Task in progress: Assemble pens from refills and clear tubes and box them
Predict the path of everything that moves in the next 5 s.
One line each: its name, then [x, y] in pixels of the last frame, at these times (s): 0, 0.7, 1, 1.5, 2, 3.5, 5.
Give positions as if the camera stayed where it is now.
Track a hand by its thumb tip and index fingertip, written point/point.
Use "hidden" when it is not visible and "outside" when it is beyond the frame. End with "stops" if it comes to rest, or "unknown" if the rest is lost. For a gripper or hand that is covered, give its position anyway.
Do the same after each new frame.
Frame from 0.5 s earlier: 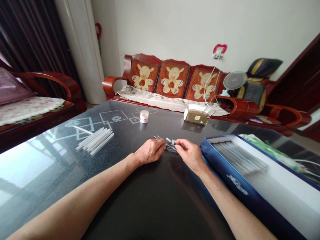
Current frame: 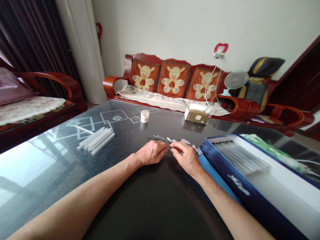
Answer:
clear pen tube: [165, 146] [166, 147] [166, 148] [166, 149] [167, 150] [157, 136] [165, 146]
left hand: [167, 150]/[169, 149] [167, 150]/[167, 149] [167, 151]/[168, 150] [167, 151]/[168, 151] [167, 153]/[167, 152] [159, 130]/[160, 134] [166, 148]/[163, 151]
right hand: [173, 148]/[170, 147] [171, 150]/[170, 147] [172, 147]/[170, 151] [172, 148]/[172, 155] [172, 148]/[173, 156] [172, 141]/[168, 152] [178, 148]/[175, 146]

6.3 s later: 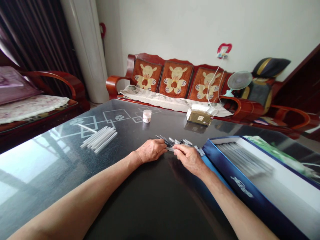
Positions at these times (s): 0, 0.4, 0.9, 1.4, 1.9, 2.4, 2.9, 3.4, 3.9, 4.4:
clear pen tube: [170, 149] [171, 141] [252, 146] hidden hidden hidden hidden hidden hidden hidden
bunch of clear pen tubes: [99, 139] [99, 139] [99, 139] [99, 139] [99, 139] [99, 139] [108, 136] [128, 145] [152, 153] [137, 141]
clear pen cap: [174, 149] [179, 143] hidden hidden hidden hidden hidden hidden hidden hidden
left hand: [168, 149]/[165, 152] [164, 143]/[169, 130] [159, 140]/[165, 133] [157, 138]/[162, 134] [150, 134]/[154, 131] [120, 127]/[113, 119] [117, 135]/[110, 131] [133, 137]/[127, 128] [157, 166]/[150, 143] [141, 149]/[140, 137]
right hand: [176, 150]/[171, 149] [181, 144]/[179, 145] [267, 154]/[261, 157] unknown

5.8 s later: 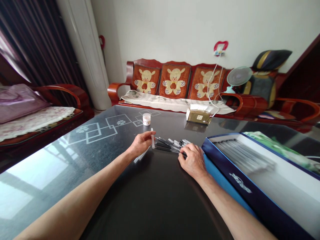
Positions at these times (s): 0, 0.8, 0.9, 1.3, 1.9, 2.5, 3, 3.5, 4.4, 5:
clear pen tube: [153, 138] [156, 137] [157, 137] [172, 146] [172, 144] [170, 144] [171, 146] [170, 146] [173, 148] [172, 148]
small pen tip: hidden hidden hidden hidden hidden hidden hidden [182, 143] [177, 148] [177, 148]
left hand: [154, 140]/[156, 135] [152, 137]/[161, 133] [153, 138]/[162, 133] [168, 150]/[176, 144] [169, 148]/[174, 140] [168, 147]/[174, 141] [169, 150]/[175, 142] [171, 149]/[173, 145] [172, 151]/[174, 147] [173, 151]/[171, 151]
right hand: [182, 153]/[181, 154] [187, 146]/[184, 145] [186, 147]/[184, 145] [182, 148]/[179, 147] [185, 152]/[178, 139] [191, 150]/[183, 147] [189, 152]/[186, 152] [184, 145]/[182, 143] [179, 148]/[177, 146] [178, 149]/[176, 147]

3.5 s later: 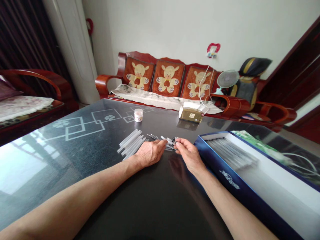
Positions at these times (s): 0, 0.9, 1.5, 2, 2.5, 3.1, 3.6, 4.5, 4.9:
clear pen tube: [163, 143] [165, 146] [165, 146] [166, 146] [167, 147] [167, 148] [167, 148] [161, 137] [163, 136]
small pen tip: [175, 141] [170, 145] [169, 145] hidden hidden hidden hidden hidden hidden
left hand: [164, 147]/[166, 143] [164, 149]/[167, 144] [165, 149]/[164, 149] [164, 147]/[165, 144] [165, 148]/[167, 145] [166, 149]/[168, 146] [166, 150]/[167, 147] [166, 140]/[166, 134] [164, 138]/[163, 146]
right hand: [177, 142]/[175, 140] [172, 146]/[170, 143] [171, 147]/[169, 144] [171, 145]/[170, 145] [171, 146]/[170, 147] [172, 145]/[170, 151] [171, 145]/[170, 153] [161, 155]/[160, 158] [188, 147]/[185, 143]

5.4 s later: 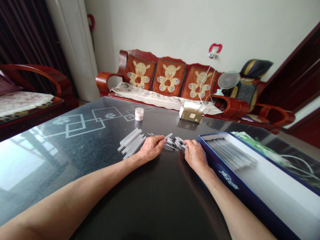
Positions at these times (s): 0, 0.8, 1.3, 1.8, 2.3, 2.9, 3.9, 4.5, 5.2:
clear pen tube: [166, 138] [167, 142] [168, 144] [168, 146] [168, 148] [169, 146] hidden hidden hidden
clear pen cap: [183, 145] [178, 141] [175, 142] [173, 146] [172, 148] hidden hidden hidden hidden
left hand: [166, 140]/[167, 145] [167, 146]/[171, 142] [167, 147]/[171, 143] [167, 148]/[165, 151] [161, 149]/[164, 148] [165, 146]/[169, 143] [157, 137]/[157, 138] [139, 140]/[139, 140] [137, 147]/[145, 151]
right hand: [188, 148]/[183, 143] [179, 140]/[180, 137] [177, 142]/[178, 139] [175, 143]/[174, 143] [173, 145]/[172, 145] [172, 148]/[170, 147] [224, 151]/[224, 157] [165, 150]/[161, 147] [165, 150]/[163, 152]

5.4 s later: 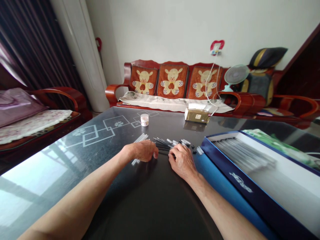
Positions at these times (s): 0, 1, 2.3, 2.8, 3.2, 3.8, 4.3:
clear pen tube: hidden [154, 161] [165, 148] [166, 143] [162, 138] stops
left hand: [149, 154]/[156, 159] [151, 160]/[155, 161] [167, 149]/[168, 148] [165, 145]/[171, 139] [161, 139]/[166, 135] stops
right hand: [171, 153]/[170, 156] [172, 152]/[171, 155] [174, 149]/[169, 146] [177, 146]/[173, 142] [195, 143]/[190, 139] [186, 136]/[181, 136] [182, 140]/[179, 142]

